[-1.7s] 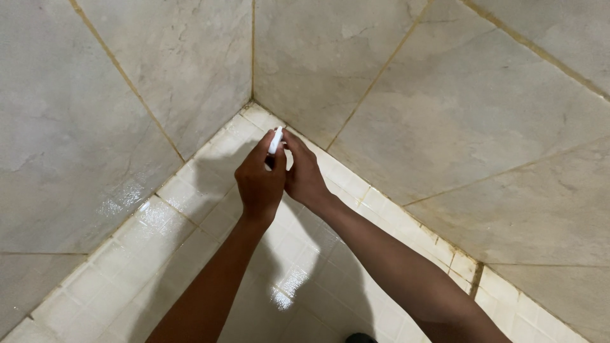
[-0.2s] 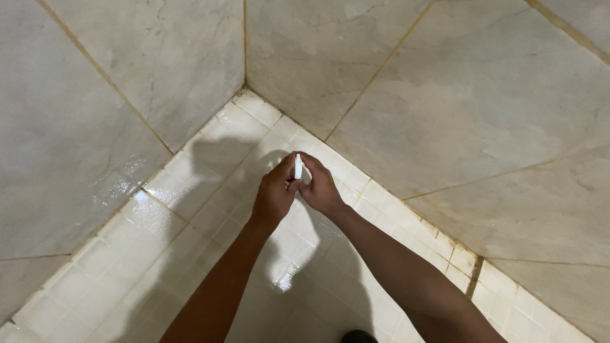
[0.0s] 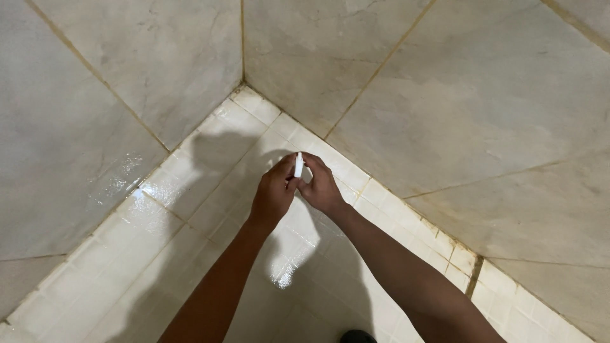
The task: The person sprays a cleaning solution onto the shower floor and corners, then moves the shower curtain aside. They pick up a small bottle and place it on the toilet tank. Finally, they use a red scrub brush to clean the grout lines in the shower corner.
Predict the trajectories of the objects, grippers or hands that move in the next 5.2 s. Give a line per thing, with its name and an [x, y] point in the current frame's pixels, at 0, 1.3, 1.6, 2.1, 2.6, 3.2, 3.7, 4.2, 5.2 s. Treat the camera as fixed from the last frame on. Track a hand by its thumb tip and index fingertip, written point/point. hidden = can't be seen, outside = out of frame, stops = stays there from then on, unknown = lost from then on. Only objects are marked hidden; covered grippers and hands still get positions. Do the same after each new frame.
clear spray bottle with white trigger: [298, 172] [296, 188] [295, 189] [287, 191] [282, 190] [280, 190] [273, 187] [249, 176] hidden
left hand: [297, 180]/[294, 154] [297, 189]/[293, 164] [296, 190]/[293, 168] [291, 190]/[281, 164] [284, 191]/[275, 165] [282, 192]/[275, 169] [278, 190]/[264, 161] [257, 187]/[226, 138] unknown
right hand: [295, 179]/[295, 154] [295, 193]/[294, 166] [295, 194]/[294, 169] [286, 194]/[283, 166] [280, 197]/[277, 166] [282, 196]/[278, 169] [278, 194]/[268, 162] [262, 189]/[232, 141] unknown

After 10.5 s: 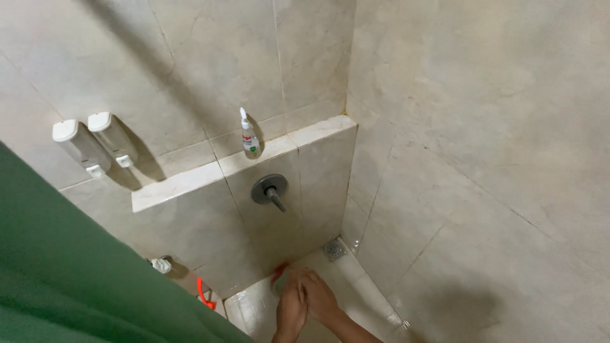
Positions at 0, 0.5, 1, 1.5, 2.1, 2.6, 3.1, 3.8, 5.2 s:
mint green shower curtain: [81, 272] [81, 272] [81, 272] [81, 272] [81, 272] [81, 272] [81, 272] [81, 272] outside
left hand: [300, 284]/[299, 271] [318, 320]/[317, 305] outside outside outside outside outside outside outside
right hand: [300, 288]/[296, 277] [318, 324]/[317, 307] outside outside outside outside outside unknown

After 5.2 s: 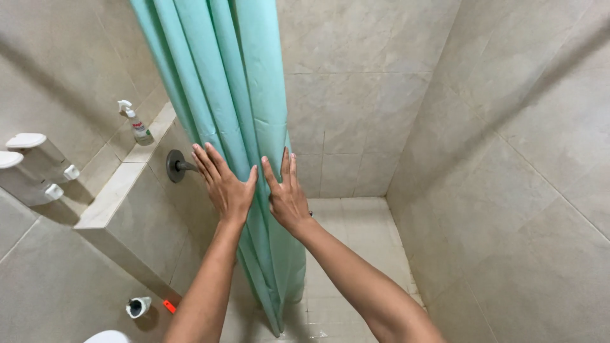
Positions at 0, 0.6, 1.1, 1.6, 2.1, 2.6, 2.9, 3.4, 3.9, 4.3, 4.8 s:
mint green shower curtain: [246, 148] [255, 144] [257, 136] [270, 124] [278, 109] [326, 93] [380, 88] [473, 109] [499, 129] [463, 153] [432, 169]
left hand: [255, 166]/[205, 145] [249, 161]/[213, 135] [263, 155]/[243, 130] [280, 155]/[268, 133] [295, 150]/[288, 133] [351, 137]/[344, 117] [405, 133]/[405, 112] [497, 153]/[497, 129] [531, 170]/[532, 147] [471, 209]/[470, 177] [423, 223]/[424, 200]
right hand: [279, 193]/[264, 157] [276, 178]/[260, 142] [248, 158]/[269, 117] [265, 163]/[265, 125] [293, 152]/[285, 111] [353, 139]/[348, 96] [411, 136]/[413, 91] [503, 147]/[522, 107] [534, 154]/[557, 119] [463, 191]/[466, 167] [429, 205]/[435, 188]

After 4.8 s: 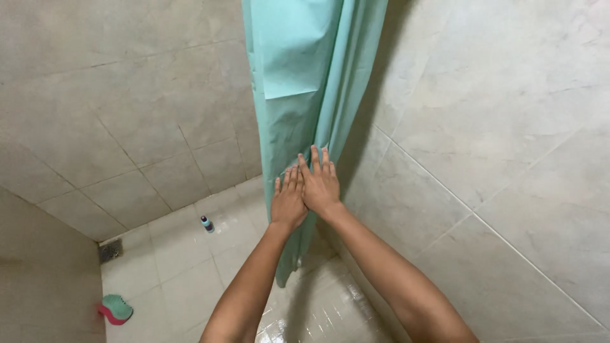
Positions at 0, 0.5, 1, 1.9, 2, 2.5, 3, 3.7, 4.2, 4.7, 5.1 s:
mint green shower curtain: [300, 129] [328, 129] [324, 148] stops
left hand: [306, 194]/[299, 169] [296, 246]/[287, 227] [265, 301]/[251, 286] [184, 329]/[162, 320] [175, 321]/[154, 312] [155, 274]/[137, 266] [150, 232]/[135, 229] [156, 236]/[147, 227] [184, 235]/[176, 225] [210, 226]/[204, 219] [213, 226]/[210, 218]
right hand: [302, 176]/[301, 155] [296, 245]/[291, 222] [266, 299]/[261, 272] [195, 317]/[188, 290] [193, 305]/[188, 279] [177, 257]/[175, 234] [172, 215]/[169, 196] [170, 214]/[174, 198] [187, 220]/[189, 206] [213, 227]/[211, 217] [216, 226]/[212, 217]

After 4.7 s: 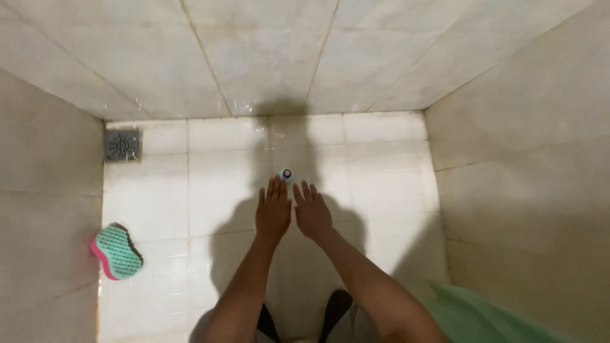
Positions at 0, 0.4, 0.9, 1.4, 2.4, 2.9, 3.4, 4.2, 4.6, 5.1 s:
small blue bottle with dark cap: [287, 175] hidden hidden hidden outside hidden hidden hidden hidden hidden
left hand: [290, 201]/[281, 181] [285, 186]/[284, 168] [286, 185]/[284, 172] [273, 216]/[270, 195] unknown
right hand: [296, 207]/[296, 184] [292, 190]/[289, 171] [290, 191]/[288, 176] [279, 215]/[275, 199] unknown

